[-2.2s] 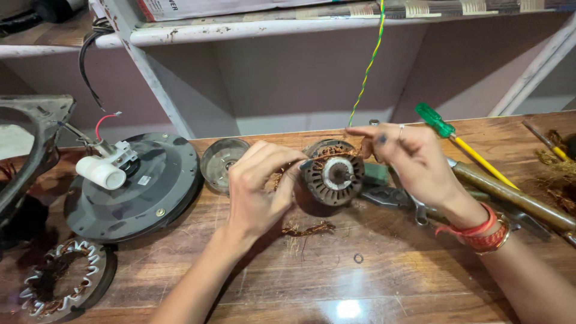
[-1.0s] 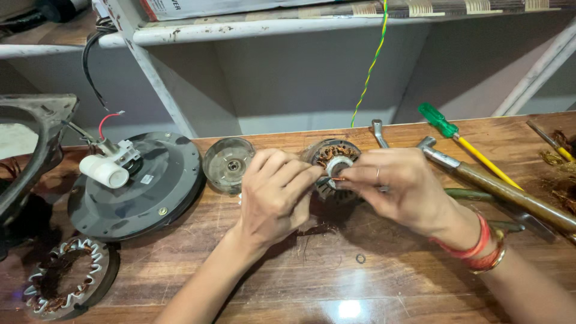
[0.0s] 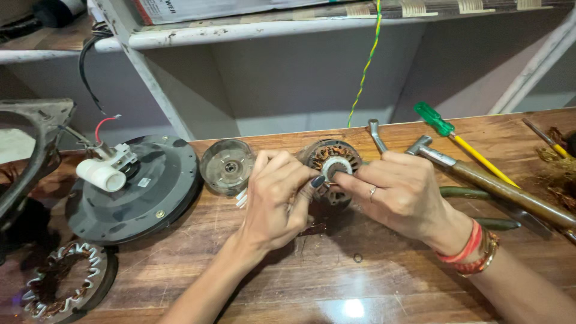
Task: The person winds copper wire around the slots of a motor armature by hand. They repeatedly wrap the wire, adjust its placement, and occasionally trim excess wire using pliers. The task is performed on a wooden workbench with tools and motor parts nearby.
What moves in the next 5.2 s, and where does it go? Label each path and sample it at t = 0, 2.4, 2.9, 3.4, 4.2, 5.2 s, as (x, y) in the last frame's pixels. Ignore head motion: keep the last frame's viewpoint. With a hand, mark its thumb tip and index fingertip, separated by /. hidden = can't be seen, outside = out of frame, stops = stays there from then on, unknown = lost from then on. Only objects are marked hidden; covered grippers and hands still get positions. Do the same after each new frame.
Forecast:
twisted copper wire strand: (328, 184) (323, 171) (328, 172) (325, 175) (323, 171) (336, 178)
left hand: (312, 186)/(314, 180) (306, 179)/(307, 167) (312, 182)/(313, 170) (312, 182)/(313, 172) (303, 175)/(300, 169) (285, 149)/(288, 137)

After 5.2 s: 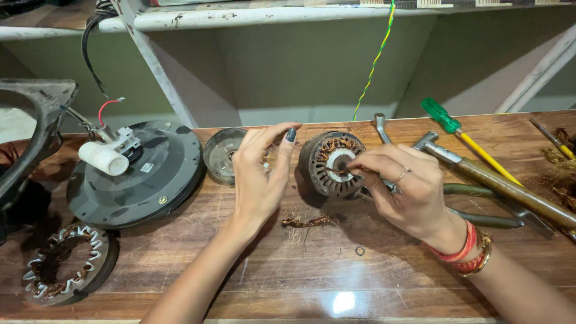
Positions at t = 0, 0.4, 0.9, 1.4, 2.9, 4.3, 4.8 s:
twisted copper wire strand: (342, 168) (332, 168) (334, 159) (323, 158) (321, 164) (320, 164) (315, 169)
left hand: (291, 138)/(294, 126) (305, 147)/(304, 130) (302, 167)/(316, 132) (316, 179)/(320, 133) (327, 183)/(315, 124) (315, 170)/(321, 130) (316, 172)/(324, 130)
right hand: (361, 168)/(357, 161) (344, 172)/(342, 162) (348, 157)/(345, 147) (333, 162)/(335, 154) (339, 172)/(328, 160) (337, 178)/(326, 164) (342, 184)/(317, 173)

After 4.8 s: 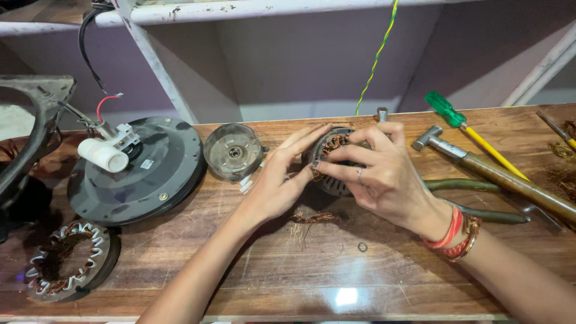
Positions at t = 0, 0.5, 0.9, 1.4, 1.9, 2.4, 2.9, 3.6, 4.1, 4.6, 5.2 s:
left hand: (319, 167)/(328, 124) (314, 165)/(325, 124) (309, 170)/(325, 123) (310, 169)/(324, 125) (311, 167)/(324, 124) (312, 166)/(323, 123) (330, 185)/(326, 124) (326, 166)/(326, 124) stops
right hand: (346, 179)/(320, 168) (341, 174)/(321, 161) (340, 172)/(326, 161) (333, 175)/(324, 163) (334, 176)/(326, 167) (340, 179)/(324, 163) (354, 142)/(343, 124) (348, 144)/(337, 125) stops

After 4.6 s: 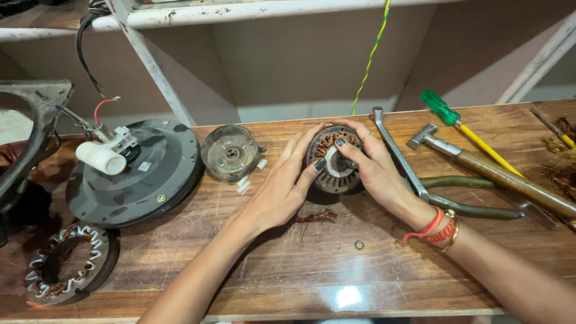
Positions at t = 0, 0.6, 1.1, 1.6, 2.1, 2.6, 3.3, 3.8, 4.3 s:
tangled copper wire bundle: (314, 216) (314, 216) (314, 216) (314, 216) (314, 216) (310, 209) (283, 121) (327, 168) (327, 181)
left hand: (320, 166)/(320, 124) (319, 164)/(321, 124) (318, 163)/(320, 124) (316, 163)/(320, 123) (287, 193)/(290, 186) (298, 219)/(308, 206) (291, 141)/(290, 125) (326, 174)/(325, 162) (326, 173)/(325, 167)
right hand: (342, 145)/(332, 126) (341, 146)/(335, 125) (343, 145)/(334, 126) (345, 140)/(333, 123) (413, 98)/(386, 89) (395, 121)/(377, 102) (292, 295)/(264, 280) (342, 165)/(340, 147) (338, 165)/(332, 145)

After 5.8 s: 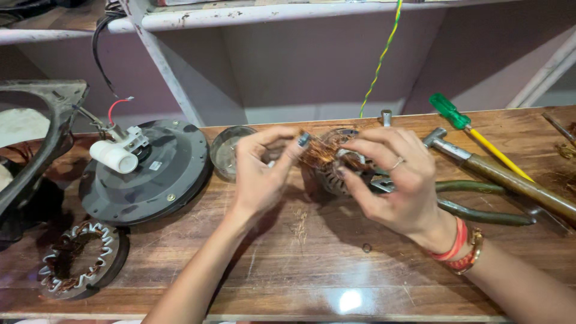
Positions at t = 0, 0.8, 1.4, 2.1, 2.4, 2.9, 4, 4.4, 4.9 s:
tangled copper wire bundle: (328, 157) (322, 168) (322, 184) (295, 223) (303, 234) stops
twisted copper wire strand: hidden hidden (290, 140) (265, 154) (318, 113) (334, 146) (344, 145) (338, 138) (342, 148)
left hand: (303, 144)/(308, 135) (320, 166)/(325, 156) (275, 136)/(284, 131) (271, 135)/(269, 125) (312, 114)/(306, 105) (331, 149)/(317, 147) (323, 143)/(325, 135) (325, 137)/(324, 138) (321, 152)/(322, 140)
right hand: (347, 168)/(350, 151) (343, 177)/(335, 153) (339, 198)/(340, 196) (318, 233)/(301, 211) (324, 191)/(317, 182) (346, 157)/(334, 138) (356, 157)/(342, 138) (364, 149)/(351, 137) (363, 158)/(355, 150)

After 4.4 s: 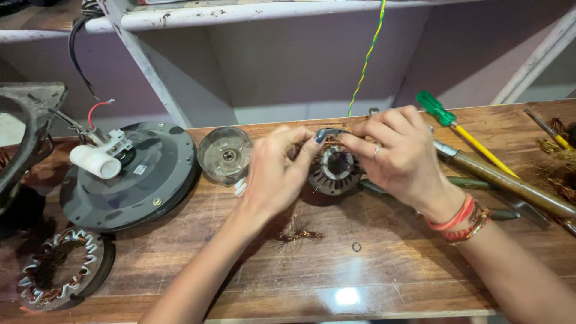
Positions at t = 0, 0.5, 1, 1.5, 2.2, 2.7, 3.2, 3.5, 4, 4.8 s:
left hand: (319, 139)/(318, 141) (315, 155)/(316, 143) (321, 156)/(324, 131) (318, 148)/(321, 140) (309, 147)/(313, 135) (309, 138)/(307, 138) (312, 152)/(321, 138) (315, 149)/(315, 143) (310, 149)/(317, 124) (312, 144)/(311, 128)
right hand: (358, 151)/(345, 140) (356, 160)/(349, 152) (358, 152)/(356, 145) (364, 152)/(348, 144) (361, 159)/(348, 153) (359, 145)/(360, 141) (364, 139)/(347, 149) (361, 157)/(352, 153) (364, 147)/(357, 143) (363, 149)/(358, 142)

